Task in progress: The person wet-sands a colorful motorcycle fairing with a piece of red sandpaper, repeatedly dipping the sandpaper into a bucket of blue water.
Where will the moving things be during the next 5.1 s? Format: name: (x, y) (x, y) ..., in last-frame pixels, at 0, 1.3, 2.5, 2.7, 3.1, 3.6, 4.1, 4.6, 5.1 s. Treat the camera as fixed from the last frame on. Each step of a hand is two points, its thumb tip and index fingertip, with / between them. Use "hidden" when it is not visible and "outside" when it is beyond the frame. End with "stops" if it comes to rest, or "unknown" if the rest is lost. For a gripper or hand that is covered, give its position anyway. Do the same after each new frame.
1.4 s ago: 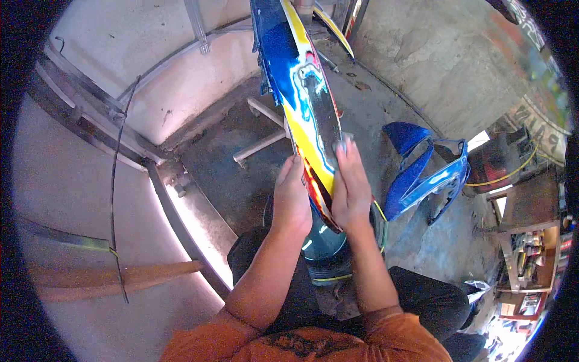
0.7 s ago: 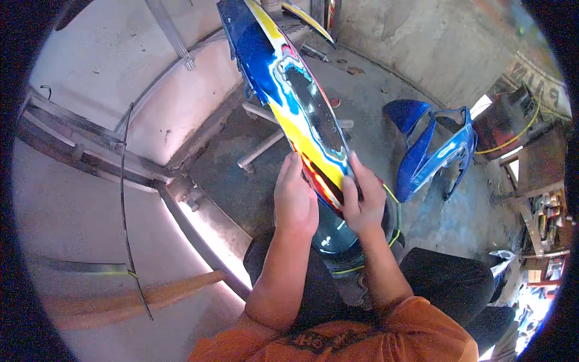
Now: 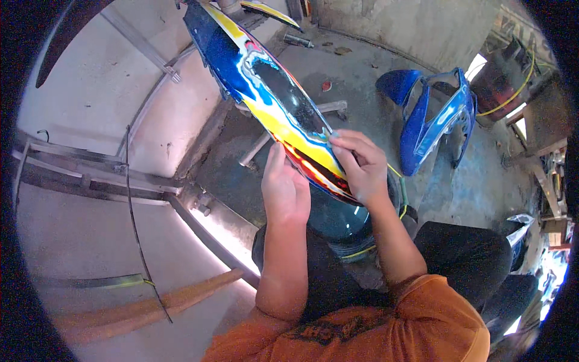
blue-backed red sandpaper: (328, 135) (340, 157) (264, 60) (255, 36) (280, 70) (307, 115) (259, 52) (327, 132) (298, 97)
right hand: (337, 151)/(332, 140) (338, 165)/(337, 157) (262, 65)/(274, 65) (248, 39)/(266, 39) (277, 79)/(289, 73) (300, 124)/(311, 108) (247, 64)/(268, 47) (317, 143)/(326, 118) (290, 106)/(303, 83)

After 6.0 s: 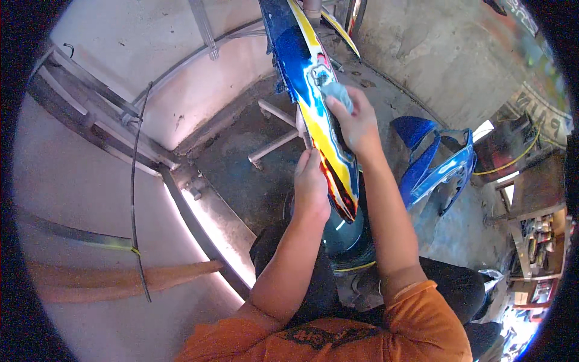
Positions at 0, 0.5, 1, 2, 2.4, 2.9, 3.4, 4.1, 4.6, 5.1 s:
blue-backed red sandpaper: (337, 94) (353, 158) (321, 70) (330, 89) (345, 149) (325, 74) (342, 148) (340, 140) (329, 90) (339, 125)
right hand: (328, 101)/(338, 92) (344, 164)/(353, 149) (313, 76)/(336, 61) (323, 98)/(340, 82) (336, 155)/(347, 137) (319, 80)/(332, 69) (333, 154)/(341, 136) (330, 149)/(334, 139) (320, 97)/(328, 92) (330, 131)/(332, 123)

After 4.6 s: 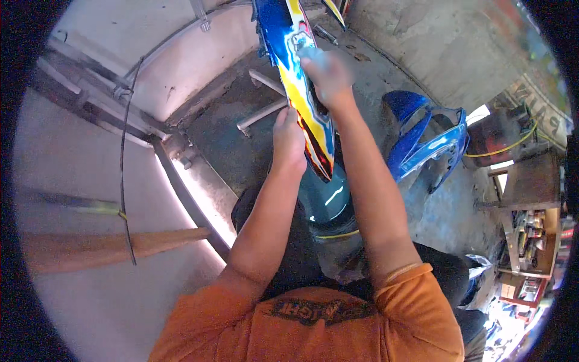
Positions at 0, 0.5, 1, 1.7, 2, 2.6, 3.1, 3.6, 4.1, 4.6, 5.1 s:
blue-backed red sandpaper: (312, 57) (321, 90) (307, 64) (308, 52) (320, 100) (323, 114) (312, 33) (309, 58) (332, 106) (307, 28) (319, 72)
right hand: (303, 63)/(313, 59) (312, 95)/(315, 89) (298, 71)/(303, 65) (298, 63)/(309, 55) (312, 105)/(315, 93) (310, 116)/(317, 102) (302, 40)/(314, 38) (300, 63)/(313, 60) (322, 106)/(328, 102) (295, 34)/(310, 38) (310, 77)/(321, 73)

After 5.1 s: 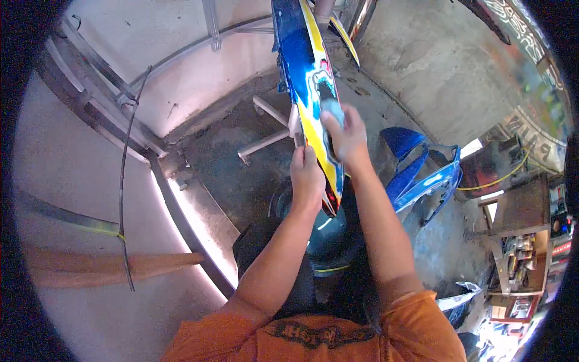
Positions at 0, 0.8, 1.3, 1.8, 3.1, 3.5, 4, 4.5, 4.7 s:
blue-backed red sandpaper: (332, 110) (331, 100) (341, 140) (326, 57) hidden hidden hidden hidden hidden
left hand: (309, 146)/(318, 147) (309, 146)/(316, 148) (308, 146)/(319, 148) (307, 147)/(316, 148) (293, 138)/(286, 135) (286, 138)/(274, 137) (297, 140)/(292, 137) (288, 153)/(277, 148) (286, 161)/(267, 161)
right hand: (324, 115)/(333, 111) (320, 105)/(337, 96) (329, 148)/(336, 137) (316, 62)/(335, 51) (329, 200)/(333, 202) (315, 226)/(318, 224) (304, 230)/(304, 228) (287, 218)/(288, 218) (294, 236)/(295, 235)

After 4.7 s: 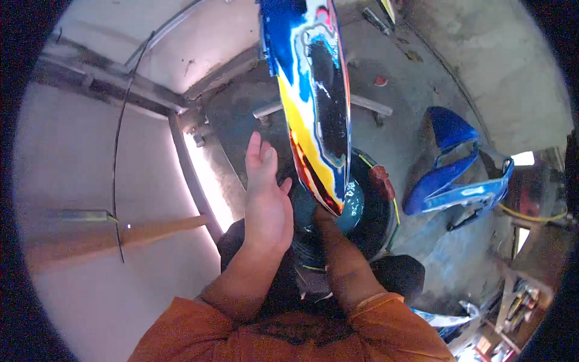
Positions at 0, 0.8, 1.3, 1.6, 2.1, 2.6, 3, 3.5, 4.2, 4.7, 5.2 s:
blue-backed red sandpaper: hidden hidden (397, 159) (377, 152) (384, 144) (402, 170) (377, 141) (367, 120) (357, 76) (363, 46) (367, 132)
left hand: (264, 151)/(258, 138) (278, 222)/(276, 169) (262, 177)/(243, 148) (225, 202)/(216, 158) (230, 216)/(218, 163) (285, 152)/(263, 123) (326, 157)/(296, 123) (333, 153)/(318, 134) (328, 159)/(310, 142) (332, 164)/(310, 140) (335, 164)/(317, 147)
right hand: (314, 201)/(316, 200) (336, 188)/(338, 187) (393, 155)/(407, 144) (375, 148)/(394, 125) (388, 131)/(387, 121) (432, 153)/(408, 147) (368, 132)/(376, 126) (350, 122)/(358, 116) (336, 80)/(356, 75) (338, 44)/(372, 43) (349, 129)/(370, 124)

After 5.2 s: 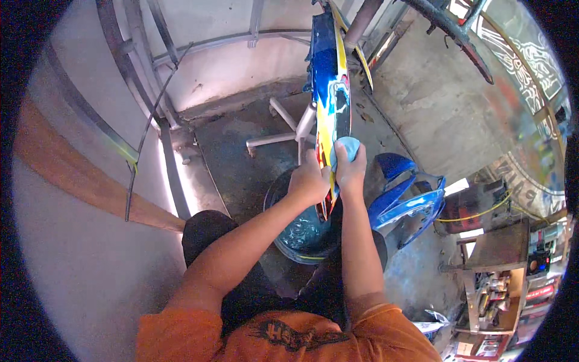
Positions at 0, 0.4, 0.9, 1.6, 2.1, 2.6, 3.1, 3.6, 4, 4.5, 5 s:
blue-backed red sandpaper: (346, 148) (349, 93) (348, 143) (347, 87) (349, 149) (350, 87) (350, 158) (350, 92) (348, 171) (348, 92) (346, 153)
right hand: (338, 145)/(347, 146) (340, 88)/(353, 91) (339, 140)/(346, 142) (339, 83)/(353, 89) (341, 146)/(346, 148) (339, 82)/(350, 89) (340, 152)/(346, 152) (339, 89)/(351, 94) (340, 165)/(345, 164) (336, 88)/(354, 91) (335, 147)/(351, 146)

